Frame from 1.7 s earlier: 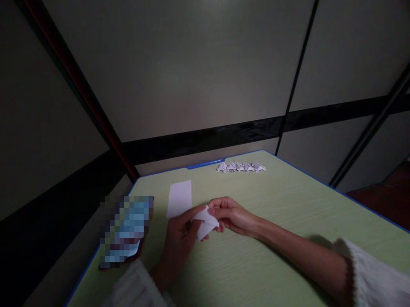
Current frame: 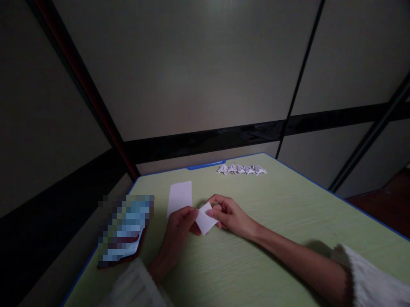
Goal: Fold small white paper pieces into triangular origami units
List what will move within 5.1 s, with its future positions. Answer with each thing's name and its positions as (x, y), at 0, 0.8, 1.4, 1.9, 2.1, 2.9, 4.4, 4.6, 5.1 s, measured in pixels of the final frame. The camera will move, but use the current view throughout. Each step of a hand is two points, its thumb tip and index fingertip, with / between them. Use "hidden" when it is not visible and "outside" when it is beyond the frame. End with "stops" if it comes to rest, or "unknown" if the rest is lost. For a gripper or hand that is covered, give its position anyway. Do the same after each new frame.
left hand: (203, 211)/(203, 220) (202, 210)/(201, 222) (209, 219)/(208, 225) (211, 218)/(210, 228) (212, 219)/(210, 230) (212, 218)/(209, 228) (206, 217)/(204, 221) stops
right hand: (206, 212)/(207, 212) (208, 221)/(207, 219) (206, 213)/(211, 216) (206, 213)/(211, 217) (209, 214)/(213, 217) (206, 212)/(214, 220) (204, 216)/(211, 223) (204, 216)/(211, 223) (201, 223)/(211, 226)

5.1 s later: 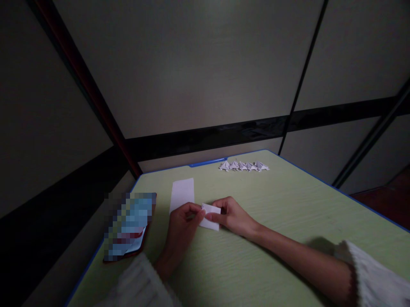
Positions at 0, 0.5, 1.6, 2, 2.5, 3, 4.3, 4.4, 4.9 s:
small folded white paper: (210, 217) (211, 217) (210, 227) (211, 217) (209, 217) (206, 217) (205, 215) (205, 217) (203, 212)
left hand: (206, 211)/(203, 216) (206, 212)/(200, 215) (211, 213)/(203, 229) (210, 210)/(205, 221) (215, 215)/(211, 220) (211, 213)/(209, 219) (211, 217)/(211, 218) (211, 216)/(212, 220) (209, 209)/(209, 219)
right hand: (202, 219)/(213, 222) (204, 217)/(212, 222) (205, 231)/(212, 232) (208, 206)/(215, 222) (211, 211)/(212, 205) (216, 199)/(218, 196) (211, 216)/(215, 220) (211, 217)/(215, 221) (210, 209)/(217, 211)

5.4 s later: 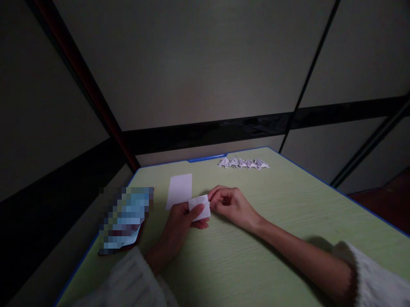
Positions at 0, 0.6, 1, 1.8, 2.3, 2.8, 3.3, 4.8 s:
small folded white paper: (199, 208) (201, 215) (202, 209) (208, 222) (208, 219) (206, 220) (209, 231) (201, 207)
left hand: (206, 206)/(206, 214) (212, 213)/(208, 224) (208, 207)/(207, 216) (211, 214)/(212, 225) (211, 216)/(212, 225) (212, 214)/(210, 227) (216, 225)/(215, 234) (204, 207)/(204, 213)
right hand: (211, 208)/(213, 210) (204, 216)/(212, 220) (206, 208)/(212, 210) (211, 214)/(210, 216) (207, 210)/(209, 214) (207, 206)/(213, 209) (208, 219)/(215, 225) (208, 213)/(212, 207)

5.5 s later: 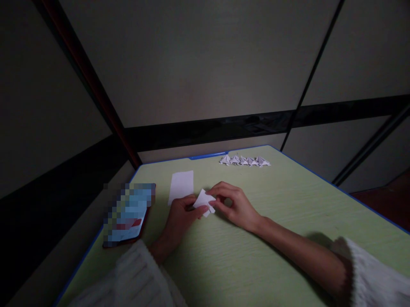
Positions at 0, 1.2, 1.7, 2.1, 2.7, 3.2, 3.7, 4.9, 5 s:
small folded white paper: (205, 203) (207, 204) (208, 205) (209, 207) (211, 208) (209, 211) (212, 212) (209, 209) (208, 209)
left hand: (209, 207)/(207, 210) (209, 208)/(207, 208) (209, 209)/(206, 209) (209, 210)/(206, 211) (211, 211)/(209, 213) (209, 212)/(208, 217) (211, 216)/(210, 214) (209, 208)/(206, 210) (207, 207)/(206, 207)
right hand: (213, 203)/(205, 197) (214, 202)/(210, 191) (216, 200)/(212, 196) (218, 199)/(210, 197) (215, 202)/(214, 199) (216, 208)/(217, 209) (221, 204)/(229, 206) (216, 208)/(211, 198) (218, 211)/(209, 197)

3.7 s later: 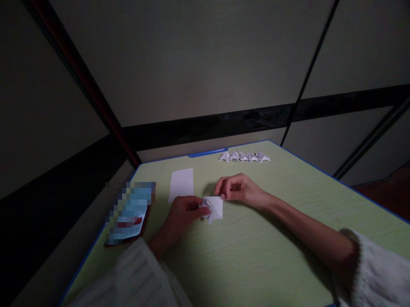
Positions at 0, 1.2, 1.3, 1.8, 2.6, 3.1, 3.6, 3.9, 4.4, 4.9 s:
small folded white paper: (213, 208) (209, 205) (208, 205) (207, 205) (208, 203) (207, 202) stops
left hand: (212, 212)/(210, 210) (209, 204)/(206, 206) (207, 203)/(206, 204) (206, 203)/(204, 202) (206, 201)/(204, 201) (208, 202)/(206, 200) (207, 201)/(205, 200) (207, 199)/(208, 197) (208, 200)/(209, 199) (211, 200)/(209, 201)
right hand: (221, 200)/(229, 201) (216, 204)/(211, 194) (218, 206)/(209, 193) (219, 206)/(208, 192) (216, 206)/(210, 194) (214, 202)/(212, 202) (213, 204)/(211, 202) (210, 202)/(207, 201) (208, 198)/(211, 197) (209, 195)/(212, 196)

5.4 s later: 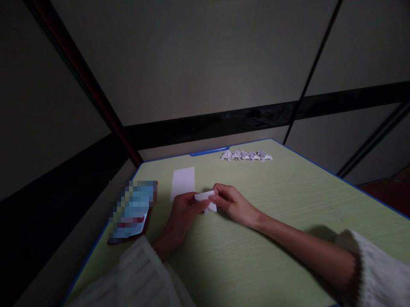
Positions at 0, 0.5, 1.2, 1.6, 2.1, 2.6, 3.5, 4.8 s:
small folded white paper: (206, 200) (208, 195) (215, 199) (218, 206) (212, 204) (210, 204) (207, 200) (206, 204)
left hand: (211, 201)/(209, 204) (212, 203)/(214, 199) (205, 202)/(206, 187) (209, 209)/(212, 205) (209, 202)/(206, 203) (209, 203)/(201, 195) (205, 198)/(203, 204) (209, 196)/(207, 207)
right hand: (207, 198)/(217, 203) (214, 187)/(218, 198) (215, 193)/(221, 197) (215, 198)/(217, 202) (211, 200)/(215, 204) (210, 207)/(216, 210) (207, 213)/(216, 206) (205, 208)/(215, 200)

